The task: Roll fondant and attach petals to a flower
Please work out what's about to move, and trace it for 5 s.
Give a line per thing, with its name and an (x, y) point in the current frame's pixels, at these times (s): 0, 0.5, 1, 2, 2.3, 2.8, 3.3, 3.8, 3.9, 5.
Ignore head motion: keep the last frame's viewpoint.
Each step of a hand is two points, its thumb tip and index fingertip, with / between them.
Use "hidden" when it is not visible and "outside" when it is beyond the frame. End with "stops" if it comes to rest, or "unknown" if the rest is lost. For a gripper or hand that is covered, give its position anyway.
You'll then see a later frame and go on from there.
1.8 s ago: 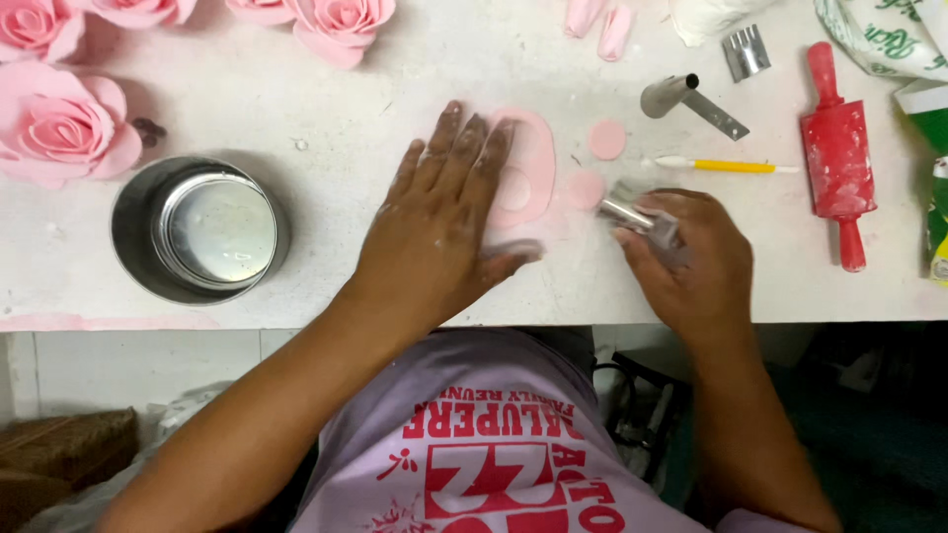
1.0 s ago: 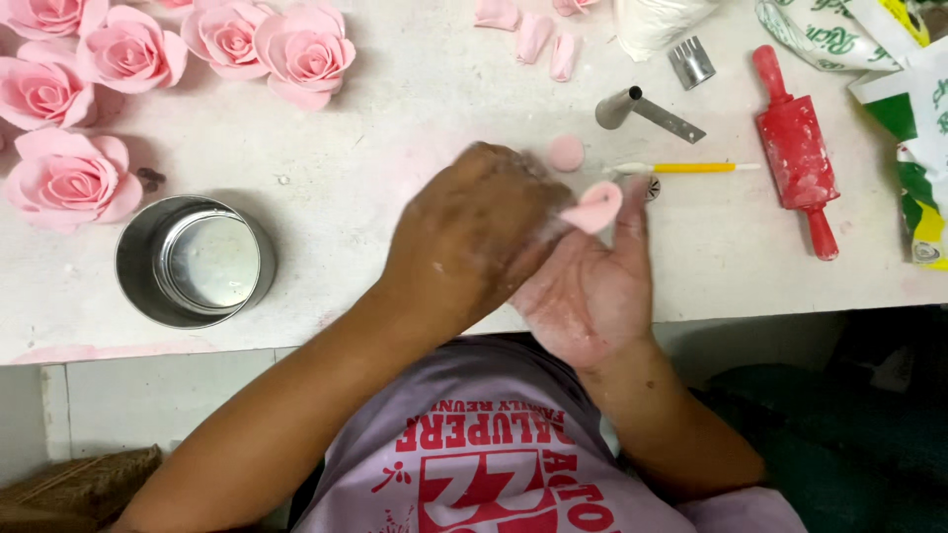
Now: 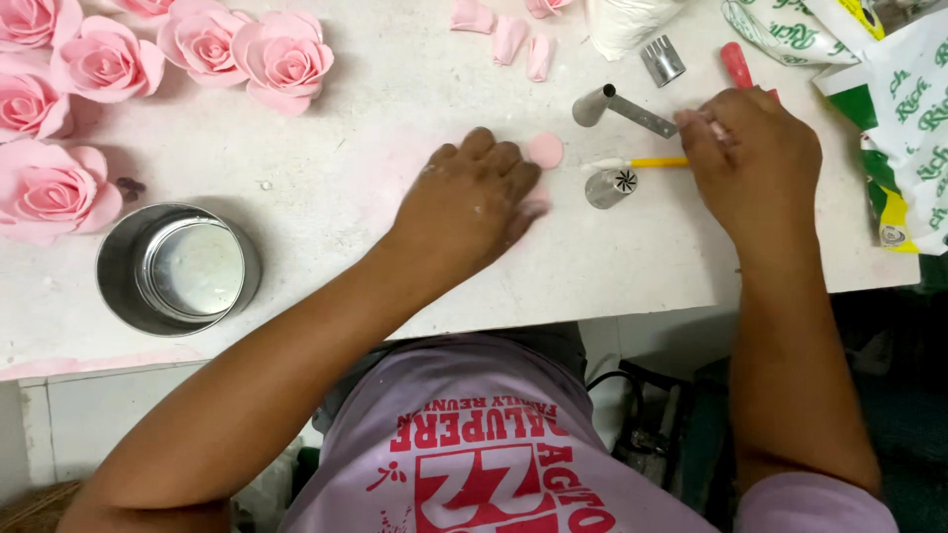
pink fondant scrap: (720, 132) (675, 120) stops
pink fondant petal disc: (536, 198) (485, 227) (472, 252) hidden hidden (480, 265) (491, 207) (447, 132) stops
small red rolling pin: (739, 71) (739, 71) (630, 135) (430, 252) (441, 251) (455, 295) (521, 293) (613, 237) (614, 231) (427, 284)
left hand: (541, 207)/(522, 183) (484, 244)/(469, 211) (447, 254)/(448, 196) (402, 216)/(433, 145) (406, 207)/(433, 143) (487, 306)/(493, 251) (494, 186)/(493, 192) (555, 168)/(548, 139) (540, 185)/(539, 155) (416, 237)/(398, 178)
right hand: (684, 112)/(692, 127) (690, 167)/(703, 131) unknown

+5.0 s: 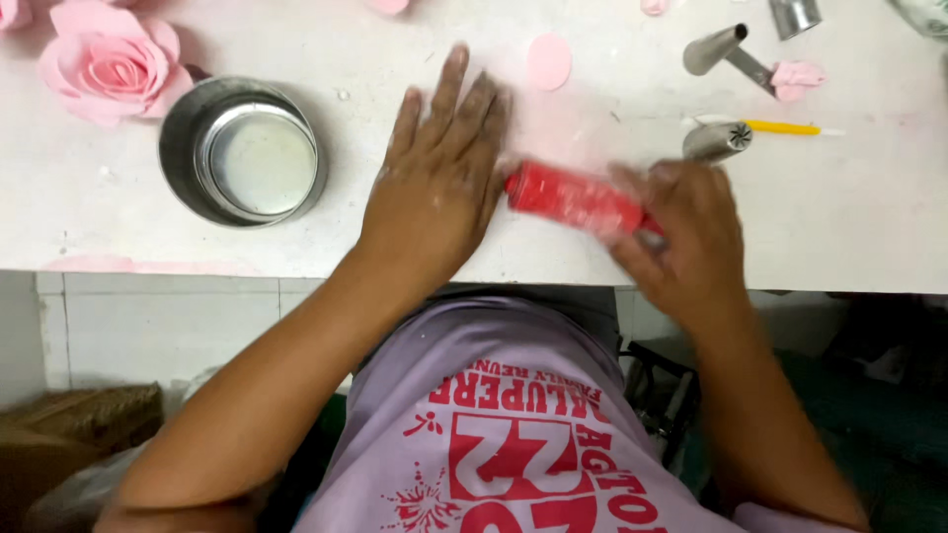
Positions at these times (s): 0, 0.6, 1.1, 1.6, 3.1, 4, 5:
pink fondant petal disc: hidden hidden (620, 178) (541, 163) (549, 169) (562, 199) (576, 206)
small red rolling pin: (576, 200) (596, 179) (699, 158) (914, 127) (882, 124) stops
yellow modelling tool with white tips: (775, 127) (775, 127) (775, 127) (775, 127) (603, 208) (655, 202) (606, 253)
left hand: (512, 163)/(504, 90) (563, 219)/(577, 103) (609, 194)/(599, 169) (471, 155)/(524, 130) (529, 227)/(567, 171) (526, 258)/(538, 193) (552, 296)/(559, 209)
right hand: (604, 229)/(621, 166) (639, 220)/(605, 197) (713, 232)/(702, 188) (874, 161)/(926, 174) (623, 214)/(626, 202) (658, 210)/(663, 185) (629, 260)/(632, 251)

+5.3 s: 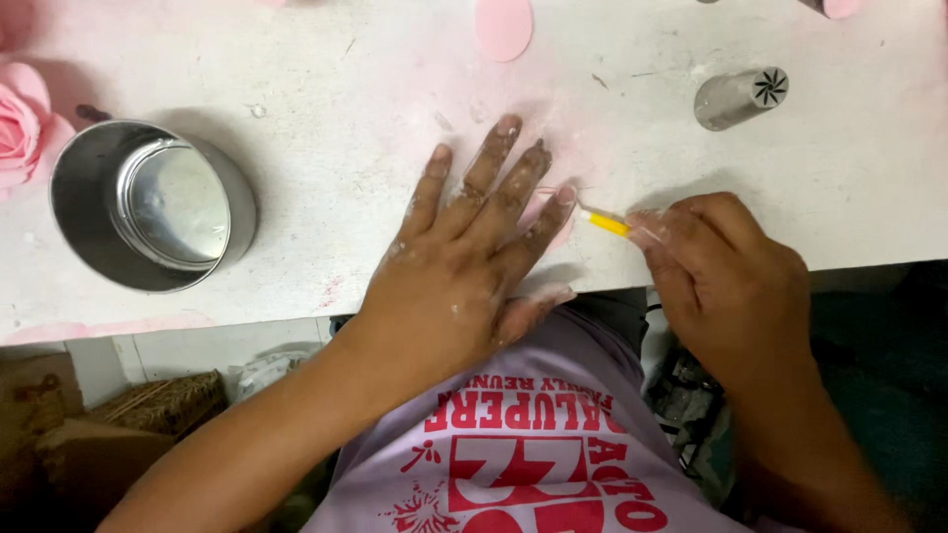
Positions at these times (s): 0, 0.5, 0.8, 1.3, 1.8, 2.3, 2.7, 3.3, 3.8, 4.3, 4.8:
pink fondant petal disc: (548, 219) (550, 207) (550, 204) (555, 204) (563, 205) (564, 195) (568, 189) (580, 169) (590, 171) (588, 195) (586, 204)
yellow modelling tool with white tips: (613, 225) (607, 241) (601, 207) (604, 204) (638, 253) (623, 230) (690, 211) (643, 202) (660, 216) (681, 217) (656, 226)
left hand: (570, 298)/(572, 196) (558, 300)/(561, 200) (562, 239)/(563, 133) (554, 239)/(572, 143) (546, 328)/(544, 229) (575, 306)/(584, 194) (556, 260)/(540, 138) (567, 241)/(603, 165) (583, 266)/(615, 187) (550, 290)/(559, 201) (561, 290)/(573, 201)
right hand: (652, 241)/(644, 227) (617, 256)/(630, 227) (630, 207)/(623, 188) (633, 218)/(634, 203) (651, 260)/(655, 229) (645, 243)/(660, 228) (670, 220)/(685, 176) (673, 206)/(676, 186) (668, 222)/(680, 196) (691, 229)/(699, 200) (680, 236)/(682, 213)

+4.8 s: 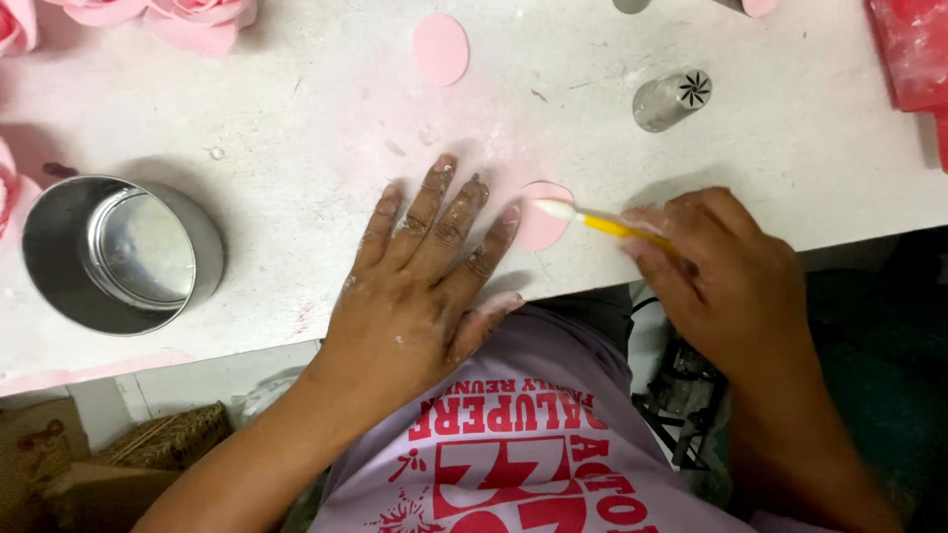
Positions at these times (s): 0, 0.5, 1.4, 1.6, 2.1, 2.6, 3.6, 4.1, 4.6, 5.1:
pink fondant petal disc: (440, 49) (440, 49) (429, 207) (428, 202) (443, 233) (457, 224) (461, 219) (478, 235) (475, 228) (464, 218)
pink fondant petal disc: (541, 215) (544, 151) stops
yellow modelling tool with white tips: (616, 228) (653, 200) (557, 251) (523, 236) (559, 219) (530, 196) (540, 224) (598, 233) (560, 234) (547, 247)
left hand: (521, 299)/(520, 215) (547, 255)/(512, 132) (366, 261)/(395, 202) (399, 283)/(424, 225) (443, 261)/(446, 196) (471, 283)/(465, 196) (495, 328)/(481, 238) (493, 343)/(464, 256) (517, 330)/(486, 222) (496, 339)/(465, 234)
right hand: (633, 237)/(633, 215) (635, 209)/(641, 178) (573, 257)/(572, 238) (540, 248)/(546, 233) (575, 230)/(575, 211) (552, 194)/(550, 181) (552, 227)/(556, 202) (609, 239)/(610, 217) (570, 243)/(580, 223) (555, 257)/(565, 230)

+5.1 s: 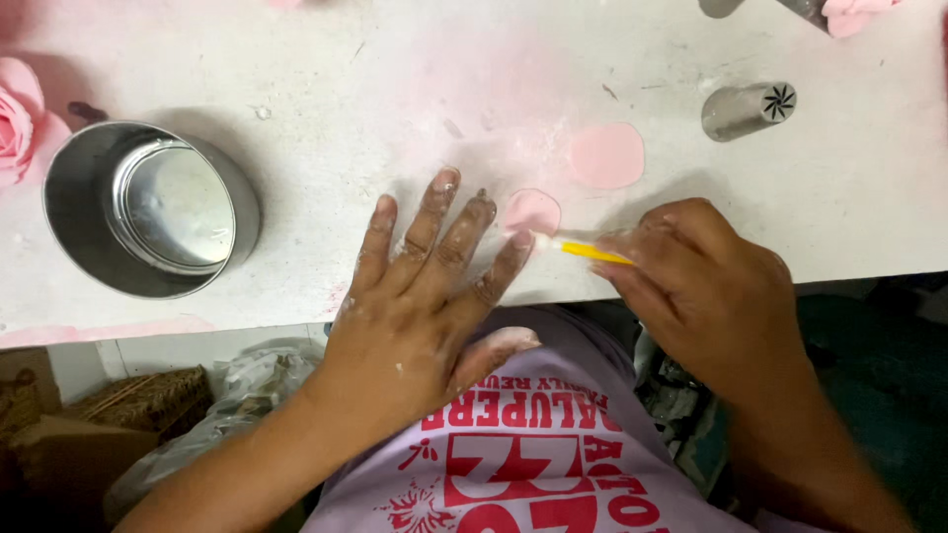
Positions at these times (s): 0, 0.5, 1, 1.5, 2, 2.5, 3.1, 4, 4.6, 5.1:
pink fondant petal disc: (532, 216) (530, 214) (532, 201) (536, 206) (531, 195) (532, 195) (540, 228) (548, 224) (545, 230) (543, 218)
yellow modelling tool with white tips: (598, 253) (584, 216) (647, 195) (601, 175) (613, 200) (604, 176) (607, 241) (623, 236) (632, 221) (608, 249)
left hand: (541, 343)/(530, 233) (537, 312)/(530, 205) (518, 274)/(524, 186) (543, 267)/(543, 167) (551, 285)/(558, 199) (544, 244)/(531, 139) (544, 332)/(548, 237) (569, 325)/(570, 215) (560, 293)/(553, 186) (563, 335)/(557, 242)
right hand: (606, 264)/(619, 237) (607, 225)/(619, 212) (656, 202)/(661, 170) (623, 178)/(617, 157) (630, 195)/(627, 171) (636, 170)/(631, 157) (637, 255)/(637, 238) (639, 249)/(643, 223) (657, 225)/(653, 204) (644, 249)/(635, 244)

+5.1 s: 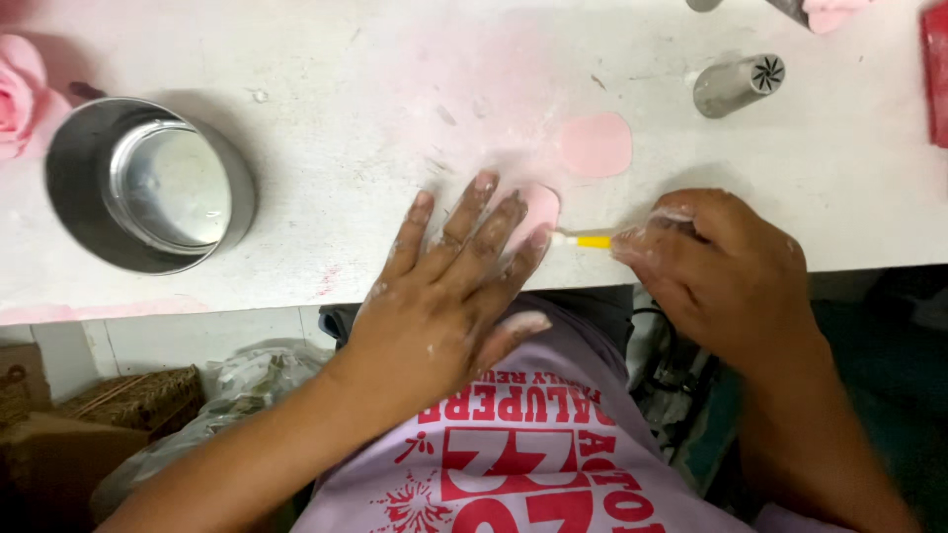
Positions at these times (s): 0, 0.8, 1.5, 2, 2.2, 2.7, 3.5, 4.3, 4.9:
pink fondant petal disc: (535, 213) (530, 220) (491, 182) (491, 182) (491, 182) (491, 182) (491, 182) (487, 194) (482, 198)
yellow modelling tool with white tips: (597, 241) (583, 225) (643, 175) (527, 38) (514, 37) (538, 59) stops
left hand: (553, 322)/(546, 229) (510, 306)/(492, 228) (562, 278)/(504, 187) (500, 247)/(457, 159) (473, 230)/(455, 149) (353, 257)/(280, 189) (230, 284)/(205, 204) (491, 318)/(489, 210) (299, 285)/(204, 164)
right hand: (631, 241)/(623, 236) (613, 230)/(603, 214) (655, 192)/(636, 176) (574, 82)/(540, 60) (554, 72)/(530, 54) (562, 125)/(545, 72) (502, 248)/(499, 194) (509, 245)/(509, 186) (511, 240)/(510, 183)

